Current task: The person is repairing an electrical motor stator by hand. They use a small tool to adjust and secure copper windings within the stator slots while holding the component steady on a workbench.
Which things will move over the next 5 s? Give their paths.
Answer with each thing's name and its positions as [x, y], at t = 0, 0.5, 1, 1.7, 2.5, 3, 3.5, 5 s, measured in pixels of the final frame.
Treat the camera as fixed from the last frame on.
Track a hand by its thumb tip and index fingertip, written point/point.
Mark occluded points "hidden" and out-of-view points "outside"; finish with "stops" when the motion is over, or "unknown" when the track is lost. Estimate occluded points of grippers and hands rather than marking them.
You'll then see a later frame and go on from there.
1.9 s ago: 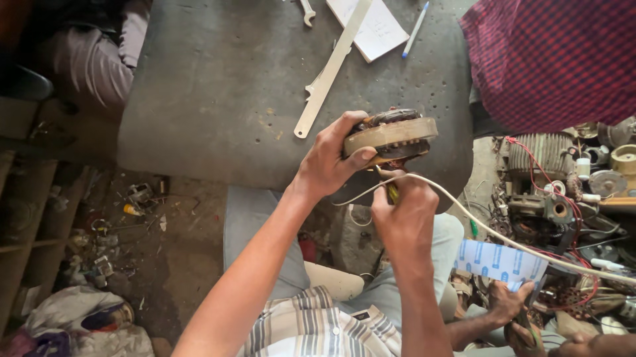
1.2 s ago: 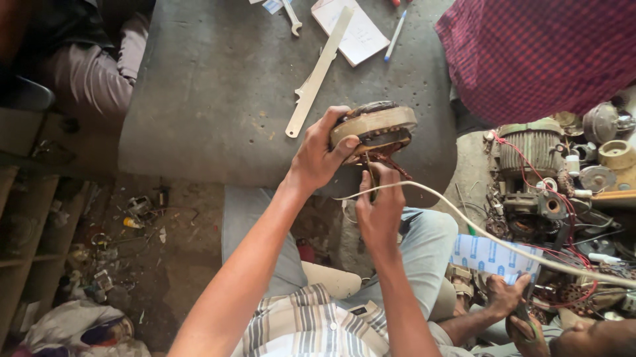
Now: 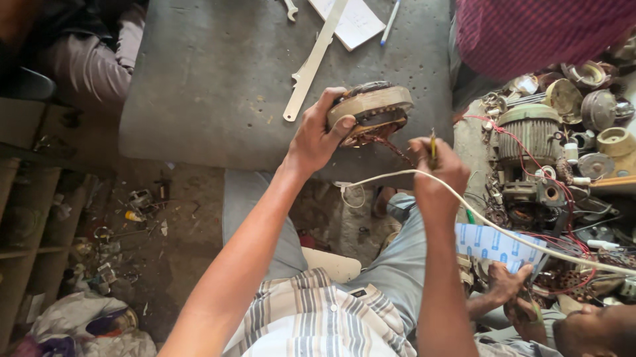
small yellow-handled screwdriver: [433, 153] [417, 174] [422, 193] [414, 193] [433, 184] [393, 158] [367, 169] [362, 165]
left hand: [356, 118]/[347, 94] [357, 119]/[345, 92] [356, 117]/[346, 91] [353, 117]/[343, 92] [352, 119]/[343, 93] [348, 124]/[341, 99] stops
right hand: [417, 146]/[417, 143] [395, 174]/[393, 169] [401, 173]/[399, 169] [393, 181]/[393, 179] [412, 175]/[414, 173] [383, 159]/[393, 144] [358, 165]/[362, 153] [361, 148]/[364, 149]

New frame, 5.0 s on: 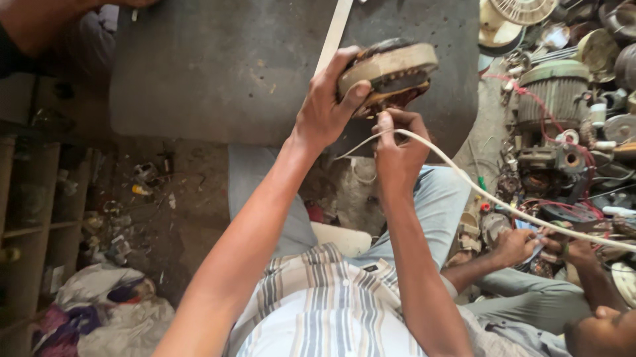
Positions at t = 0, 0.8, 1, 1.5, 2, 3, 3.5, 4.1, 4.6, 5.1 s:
round motor stator with copper windings: [388, 74] [379, 69] [373, 63] [389, 74] [389, 77] [390, 67] [388, 65] [390, 61] stops
small yellow-handled screwdriver: [385, 134] [390, 124] [380, 105] [394, 105] [443, 136] [523, 145] hidden hidden [407, 179] [444, 153]
left hand: [371, 88]/[359, 56] [346, 63]/[352, 43] [343, 59]/[347, 43] [368, 92]/[357, 49] [369, 89]/[366, 43] [372, 85]/[363, 37] [370, 81]/[362, 32] [370, 75]/[364, 28] stops
right hand: [385, 113]/[387, 115] [376, 114]/[390, 90] [369, 98]/[385, 88] [383, 103]/[388, 94] [428, 117]/[422, 121] [554, 97]/[544, 95] [430, 116]/[421, 102] [422, 134]/[418, 123] [432, 140]/[420, 125] [427, 134]/[437, 114]

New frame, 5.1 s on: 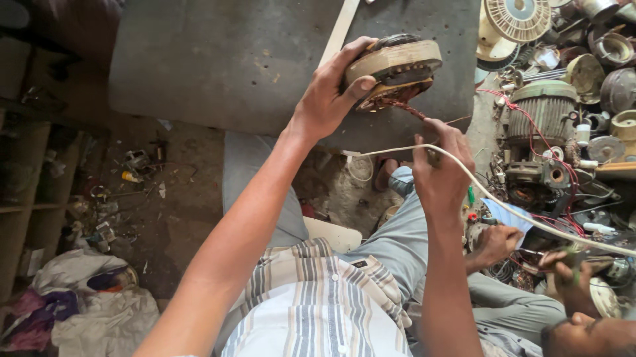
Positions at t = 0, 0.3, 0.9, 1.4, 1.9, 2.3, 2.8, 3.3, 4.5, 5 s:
small yellow-handled screwdriver: [433, 156] [434, 156] [435, 157] [435, 157] [432, 160] [429, 162] [429, 170] [429, 177] [395, 116] [379, 114]
right hand: [419, 138]/[429, 120] [428, 125]/[430, 111] [426, 122]/[426, 107] [423, 128]/[427, 116] [426, 128]/[429, 124] [436, 120]/[424, 129] [426, 136]/[437, 121] [427, 134]/[418, 153] [380, 109]/[388, 100] [371, 113]/[382, 108]

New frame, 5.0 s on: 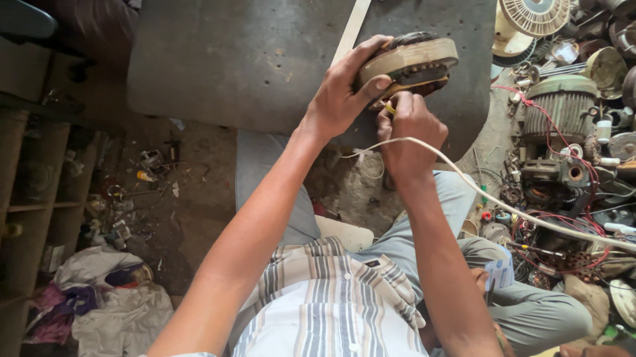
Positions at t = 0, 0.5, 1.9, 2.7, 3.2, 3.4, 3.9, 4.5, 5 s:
small yellow-handled screwdriver: [391, 111] [398, 130] [419, 177] [433, 161] [444, 149] [443, 152] [442, 161] hidden hidden
right hand: [383, 111]/[394, 105] [389, 119]/[399, 101] [430, 148]/[429, 139] [450, 139]/[453, 131] [438, 127]/[445, 117] [434, 128]/[434, 125] [440, 126]/[427, 137] [446, 122]/[427, 134] [514, 109]/[519, 113]

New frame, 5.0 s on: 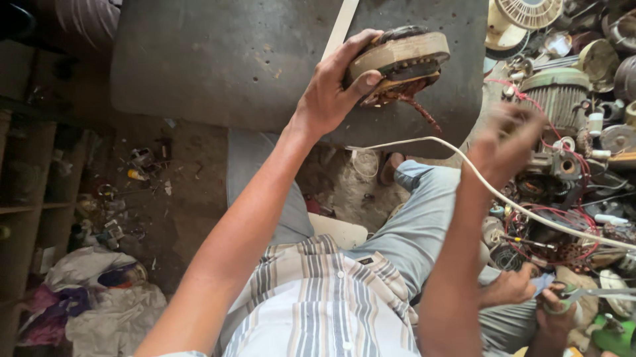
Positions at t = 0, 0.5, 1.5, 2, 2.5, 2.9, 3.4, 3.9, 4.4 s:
small yellow-handled screwdriver: hidden [396, 125] [386, 122] [409, 109] [402, 111] [463, 118] [424, 160] [418, 165] [411, 174]
right hand: [504, 104]/[508, 109] [386, 120]/[392, 106] [381, 119]/[388, 102] [400, 115]/[420, 96] [394, 106]/[397, 103] [443, 106]/[448, 105] [424, 143]/[415, 138] [431, 139]/[425, 134] [424, 148]/[418, 147]

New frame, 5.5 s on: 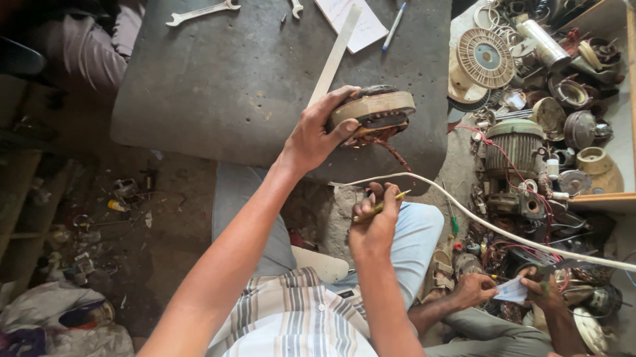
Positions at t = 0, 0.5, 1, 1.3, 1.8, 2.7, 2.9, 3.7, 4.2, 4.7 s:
small yellow-handled screwdriver: [379, 207] [437, 174] [427, 196] [408, 184] [428, 181] [381, 171] [376, 170] [369, 170] [360, 166] [363, 166]
right hand: [396, 189]/[389, 188] [427, 161]/[427, 166] [420, 175]/[423, 171] [399, 172]/[405, 158] [398, 178]/[409, 163] [373, 174]/[377, 158] [367, 161]/[372, 153] [363, 159]/[366, 155] [356, 165]/[360, 152] [358, 157]/[363, 149]

